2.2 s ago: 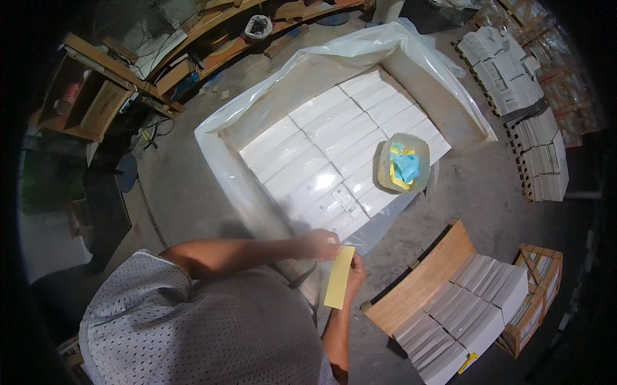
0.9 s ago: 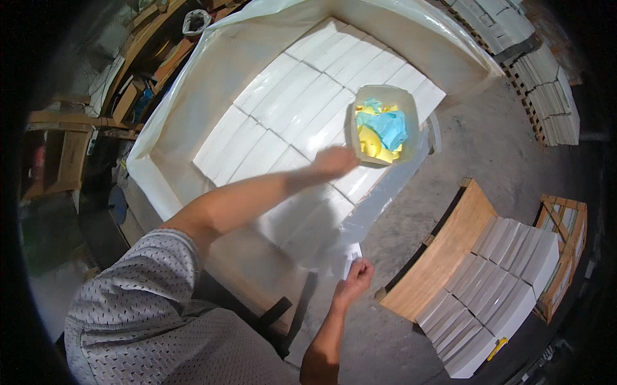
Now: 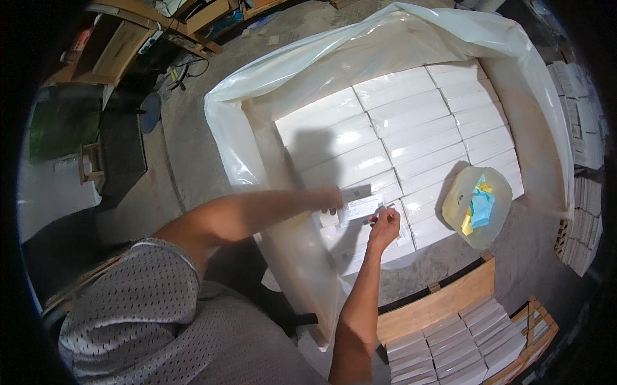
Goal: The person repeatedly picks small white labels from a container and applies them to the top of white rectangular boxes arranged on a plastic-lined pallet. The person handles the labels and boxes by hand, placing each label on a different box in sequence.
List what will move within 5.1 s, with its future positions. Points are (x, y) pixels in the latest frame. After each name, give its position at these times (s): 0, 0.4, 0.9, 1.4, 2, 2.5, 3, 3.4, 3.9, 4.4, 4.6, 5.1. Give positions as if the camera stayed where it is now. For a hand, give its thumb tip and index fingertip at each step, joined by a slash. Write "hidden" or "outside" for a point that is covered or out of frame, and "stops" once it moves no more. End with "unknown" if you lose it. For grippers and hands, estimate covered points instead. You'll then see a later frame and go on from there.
white printed label: (362, 207) (341, 175) (335, 171) (334, 171) (337, 171) (362, 185) stops
white printed label: hidden hidden hidden hidden hidden hidden hidden hidden hidden (324, 284) (298, 269) (240, 205)
stack of white labels: (328, 218) (310, 199) (292, 178) (287, 184) (288, 166) (298, 181) (316, 205) (290, 227) (268, 273) (254, 275) (240, 254) (236, 204)
yellow backing strip: hidden hidden hidden hidden hidden hidden hidden hidden hidden (330, 312) (299, 294) hidden
left hand: (342, 206)/(336, 212) (320, 176)/(316, 176) (315, 175)/(313, 172) (316, 175)/(313, 176) (312, 155)/(308, 156) (328, 158)/(324, 156) (355, 187)/(347, 205) (333, 208)/(321, 234) (304, 248)/(305, 275) (293, 265)/(299, 276) (295, 248)/(296, 256) (275, 193)/(287, 195)
right hand: (385, 209)/(386, 209) (360, 170)/(360, 172) (351, 167)/(354, 169) (348, 168)/(353, 169) (315, 168)/(309, 168) (364, 157)/(363, 154) (341, 205)/(351, 198) (321, 230)/(316, 229) (310, 279)/(311, 271) (326, 297)/(324, 283) (310, 269)/(315, 258) (286, 218)/(293, 207)

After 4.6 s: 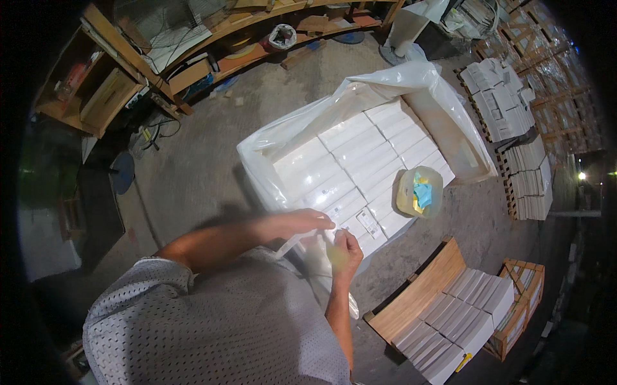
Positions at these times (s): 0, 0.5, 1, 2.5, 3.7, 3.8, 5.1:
white printed label: (333, 241) (294, 208) (282, 191) (266, 196) (337, 254) (339, 255) (381, 267)
stack of white labels: (295, 242) (289, 209) (277, 193) (258, 195) (298, 245) (301, 246) (396, 175)
yellow backing strip: (337, 257) hidden hidden hidden (339, 263) (341, 263) (416, 191)
left hand: (332, 222)/(331, 232) (318, 194)/(318, 199) (308, 183)/(309, 184) (290, 190)/(290, 188) (343, 232)/(343, 232) (345, 234)/(345, 233) (417, 185)/(416, 183)
right hand: (341, 235)/(340, 232) (329, 203)/(327, 201) (318, 194)/(313, 194) (294, 194)/(293, 197) (346, 236)/(341, 236) (348, 237)/(344, 237) (386, 274)/(382, 271)

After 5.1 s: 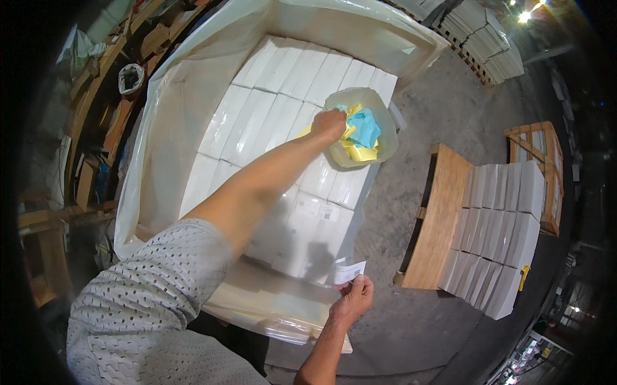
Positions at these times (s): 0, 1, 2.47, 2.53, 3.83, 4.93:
translucent plastic tub of paper scraps: (361, 127) (251, 128) stops
white printed label: (350, 272) (260, 247) (224, 217) (224, 218) (224, 210) (208, 210)
stack of white labels: (306, 131) hidden (212, 242) (213, 242) (223, 245) (216, 237)
left hand: (342, 124)/(341, 122) (225, 185)/(233, 187) (213, 228)/(215, 231) (211, 229)/(214, 231) (219, 233)/(221, 239) (221, 207)/(232, 215)
right hand: (362, 279)/(356, 277) (256, 233)/(256, 237) (227, 198)/(231, 199) (224, 195)/(229, 196) (212, 214)/(211, 215) (211, 218)/(216, 216)

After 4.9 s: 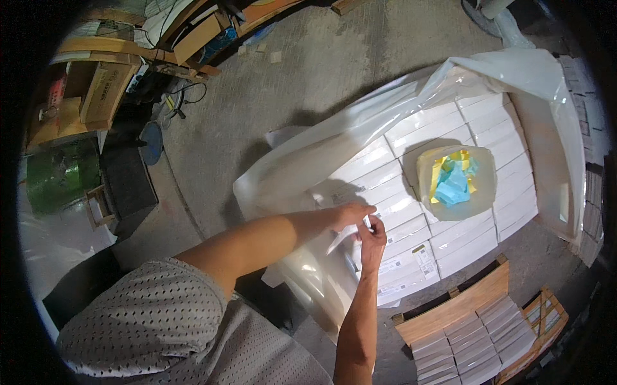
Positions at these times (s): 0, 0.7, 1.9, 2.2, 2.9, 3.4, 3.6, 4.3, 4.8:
white printed label: hidden hidden (358, 342) (330, 345) (319, 342) (321, 338) stops
stack of white labels: (347, 232) (331, 303) (311, 343) (309, 335) (312, 343) (315, 336) (315, 333) (313, 331) (309, 333)
left hand: (371, 208)/(370, 218) (364, 292)/(364, 307) (367, 347)/(361, 345) (364, 342)/(362, 333) (352, 354)/(358, 332) (353, 348)/(359, 320) (353, 341)/(358, 319) (350, 335)/(354, 317) (350, 333)/(353, 317)
right hand: (363, 220)/(365, 219) (379, 301)/(372, 295) (373, 343)/(373, 334) (370, 352)/(370, 338) (362, 355)/(359, 347) (361, 352)/(357, 345) (359, 346)/(356, 340) stops

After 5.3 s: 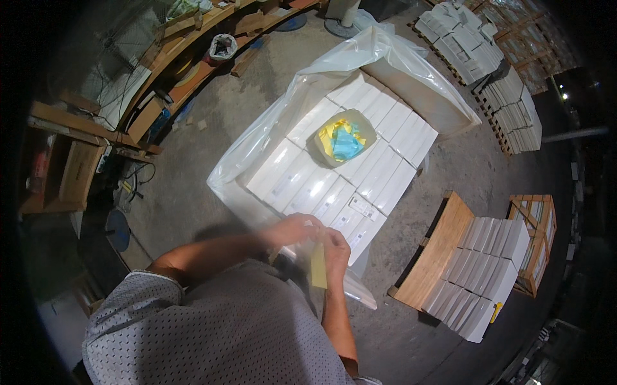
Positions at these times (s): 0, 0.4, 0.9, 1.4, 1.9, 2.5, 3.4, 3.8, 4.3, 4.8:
white printed label: (310, 250) (324, 246) (399, 230) (358, 214) (337, 199) (320, 189) (298, 179) (276, 175) (267, 179) (268, 180)
stack of white labels: (286, 252) (291, 251) (314, 194) (302, 212) (291, 228) (287, 218) (282, 205) (279, 206) (277, 207) (275, 208)
yellow backing strip: (318, 265) (326, 253) (347, 164) (328, 133) (327, 142) stops
left hand: (317, 232)/(320, 232) (321, 223)/(320, 225) (327, 160)/(326, 160) (333, 144)/(328, 142) (323, 208)/(317, 212) (307, 209)/(307, 210) (288, 196)/(286, 198) (268, 186)/(266, 188) (250, 193)/(248, 195) (252, 194)/(249, 195)
right hand: (324, 233)/(321, 233) (338, 230)/(335, 232) (403, 233)/(400, 234) (371, 215)/(369, 216) (349, 198)/(350, 199) (339, 189)/(340, 192) (316, 174)/(317, 177) (291, 170)/(293, 171) (276, 167)/(279, 167) (276, 167)/(278, 168)

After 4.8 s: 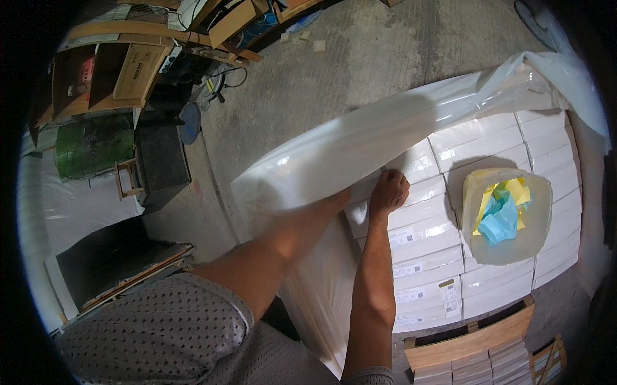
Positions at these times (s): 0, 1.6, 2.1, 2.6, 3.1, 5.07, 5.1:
white printed label: (365, 183) (376, 195) stops
stack of white labels: (358, 212) (340, 208) (361, 264) (293, 277) (236, 295) outside outside
left hand: (339, 177)/(335, 173) (353, 224)/(350, 221) (387, 251)/(388, 248) (332, 255)/(346, 253) (235, 264)/(250, 259) outside unknown
right hand: (387, 170)/(391, 172) (414, 161)/(405, 155) (401, 249)/(393, 240) (287, 297)/(280, 284) (237, 317)/(244, 309) outside outside

